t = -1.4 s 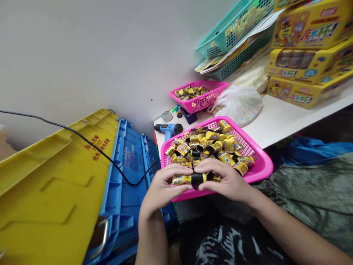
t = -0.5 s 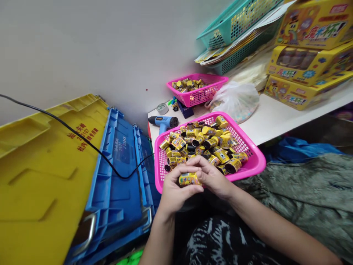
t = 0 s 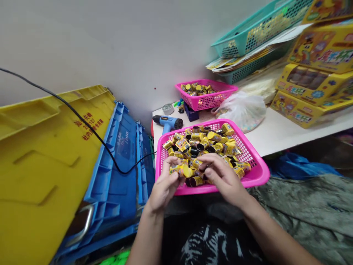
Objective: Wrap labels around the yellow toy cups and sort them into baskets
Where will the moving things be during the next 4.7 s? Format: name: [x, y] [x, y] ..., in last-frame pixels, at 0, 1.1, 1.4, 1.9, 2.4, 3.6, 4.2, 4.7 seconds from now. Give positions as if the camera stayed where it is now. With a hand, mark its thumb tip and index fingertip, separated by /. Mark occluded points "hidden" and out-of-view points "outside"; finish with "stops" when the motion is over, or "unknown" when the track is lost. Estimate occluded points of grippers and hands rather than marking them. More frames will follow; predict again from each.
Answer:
yellow printed label sleeve: [176, 171] [168, 153] [166, 148] [168, 156] [156, 164] [184, 168] [191, 170] [190, 172]
black toy cup with yellow cap: hidden hidden hidden hidden hidden [206, 160] [205, 168] [203, 170]
left hand: [177, 171]/[175, 159] [156, 154]/[161, 151] [174, 153]/[167, 143] [176, 160]/[171, 149] [155, 165]/[156, 160] [180, 167]/[182, 163] [189, 165]/[192, 164] [201, 177]/[198, 164]
right hand: [203, 169]/[196, 161] [183, 135]/[180, 133] [172, 145]/[173, 137] [170, 154]/[175, 144] [187, 183]/[188, 182] [212, 156]/[202, 154] [204, 174]/[204, 159] [210, 164]/[198, 158]

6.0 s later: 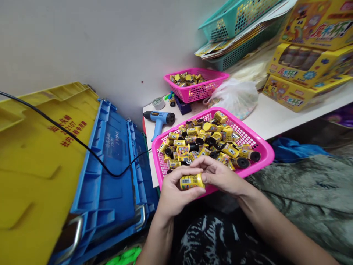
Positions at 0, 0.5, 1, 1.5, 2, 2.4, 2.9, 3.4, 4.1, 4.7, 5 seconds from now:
yellow printed label sleeve: [189, 182] [188, 175] [195, 193] [187, 183] [190, 192] [184, 174] [187, 185] [182, 179] [192, 193] [184, 185] [177, 184]
black toy cup with yellow cap: [194, 182] [191, 176] [198, 194] [192, 184] [194, 192] [187, 173] [191, 182] [189, 179] [197, 193] [189, 183] [182, 183]
left hand: [207, 189]/[201, 172] [199, 186]/[193, 168] [211, 208]/[208, 185] [198, 195]/[194, 174] [207, 206]/[205, 184] [193, 182]/[190, 162] [179, 181]/[184, 178] [190, 185]/[185, 169] [208, 200]/[207, 184] [179, 183]/[185, 174] [186, 189]/[183, 175]
right hand: [201, 177]/[192, 168] [199, 168]/[190, 156] [211, 198]/[190, 169] [201, 184]/[187, 158] [204, 191]/[185, 169] [193, 173]/[189, 161] [193, 189]/[186, 173] [195, 190]/[186, 169] [207, 192]/[187, 174] [192, 190]/[188, 174] [190, 190]/[186, 176]

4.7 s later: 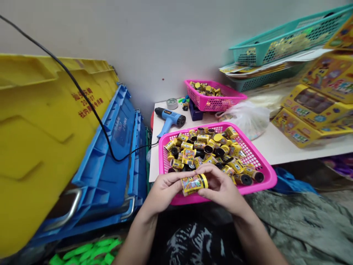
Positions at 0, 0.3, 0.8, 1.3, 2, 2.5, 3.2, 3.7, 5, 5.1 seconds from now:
yellow printed label sleeve: [191, 184] [185, 181] [188, 183] [161, 178] [161, 178] [169, 182] [181, 177] [187, 184] [192, 180] [193, 181]
black toy cup with yellow cap: [196, 183] [190, 182] [192, 181] [196, 170] hidden hidden hidden hidden hidden hidden
black toy cup with yellow cap: hidden hidden hidden hidden hidden [188, 165] [190, 177] [192, 184] [196, 180] [197, 181]
left hand: [187, 181]/[193, 174] [194, 187]/[192, 174] [191, 192]/[197, 171] [168, 178]/[166, 170] [168, 174]/[168, 172] [175, 179]/[172, 174] [192, 184]/[187, 172] [202, 193]/[198, 178] [188, 179]/[194, 168] [187, 178]/[192, 166]
right hand: [198, 190]/[197, 174] [196, 190]/[196, 175] [196, 190]/[193, 171] [201, 167]/[198, 157] [195, 154]/[196, 153] [189, 167]/[189, 157] [196, 178]/[188, 165] [200, 182]/[191, 171] [196, 185]/[195, 172] [194, 182]/[193, 170]

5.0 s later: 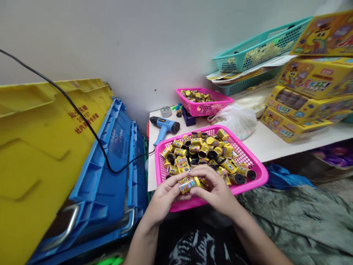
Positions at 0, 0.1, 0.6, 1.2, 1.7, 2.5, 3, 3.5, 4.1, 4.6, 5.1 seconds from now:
pink mesh basket: [207, 166] [207, 166] [201, 167] [184, 166] [182, 161] stops
pink mesh basket: [203, 102] [203, 102] [203, 102] [203, 102] [201, 100] [211, 119] [332, 236] outside outside outside outside
gray-green woven sack: [298, 225] [298, 225] [298, 225] [298, 225] [298, 225] [298, 225] hidden hidden hidden [320, 250] [268, 219]
left hand: [183, 184]/[188, 173] [182, 184]/[187, 171] [165, 175]/[155, 162] [156, 172]/[156, 162] [194, 190]/[196, 180] [170, 134]/[173, 119] [343, 240]/[319, 195] outside outside [268, 201]/[260, 197] [255, 193]/[257, 192]
right hand: [191, 189]/[189, 177] [189, 187]/[187, 175] [242, 154]/[243, 148] [244, 154]/[237, 150] [214, 95]/[208, 101] [263, 130]/[247, 125] outside outside outside unknown

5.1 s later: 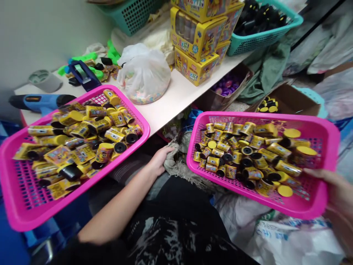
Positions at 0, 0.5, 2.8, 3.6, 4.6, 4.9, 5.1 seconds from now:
pink mesh basket: [76, 151] [76, 151] [76, 151] [74, 156] [24, 163] stops
pink mesh basket: [258, 160] [208, 156] [61, 63] hidden outside stops
gray-green woven sack: [185, 162] [165, 169] [173, 150] stops
labeled yellow toy cup: hidden hidden hidden hidden outside [9, 51] [9, 51]
labeled yellow toy cup: hidden hidden hidden hidden [50, 129] outside outside
labeled yellow toy cup: hidden hidden hidden hidden hidden [56, 124] [6, 57]
left hand: [175, 146]/[178, 144] [160, 144]/[161, 126] [53, 234]/[72, 225] [24, 189]/[5, 174] [44, 127]/[52, 128] [31, 107]/[43, 106] [53, 129]/[62, 123]
right hand: [296, 165]/[290, 152] [221, 143]/[213, 121] [90, 38]/[99, 45] unknown

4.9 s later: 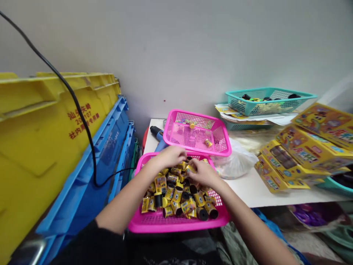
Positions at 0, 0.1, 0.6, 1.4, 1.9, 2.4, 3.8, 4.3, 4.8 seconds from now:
labeled yellow toy cup: [190, 170] [201, 140] [213, 135] hidden hidden hidden hidden hidden hidden
labeled yellow toy cup: hidden hidden hidden hidden hidden hidden [190, 141] [201, 135] hidden
left hand: [184, 153]/[187, 154] [179, 165]/[183, 163] [189, 131]/[188, 124] [187, 162]/[190, 159] unknown
right hand: [190, 166]/[190, 161] [200, 148]/[200, 142] [200, 184]/[191, 179] [202, 165]/[198, 162] [203, 170]/[200, 163] [203, 180]/[203, 175] [208, 147]/[205, 142] [199, 172]/[194, 164] [203, 167]/[196, 167]

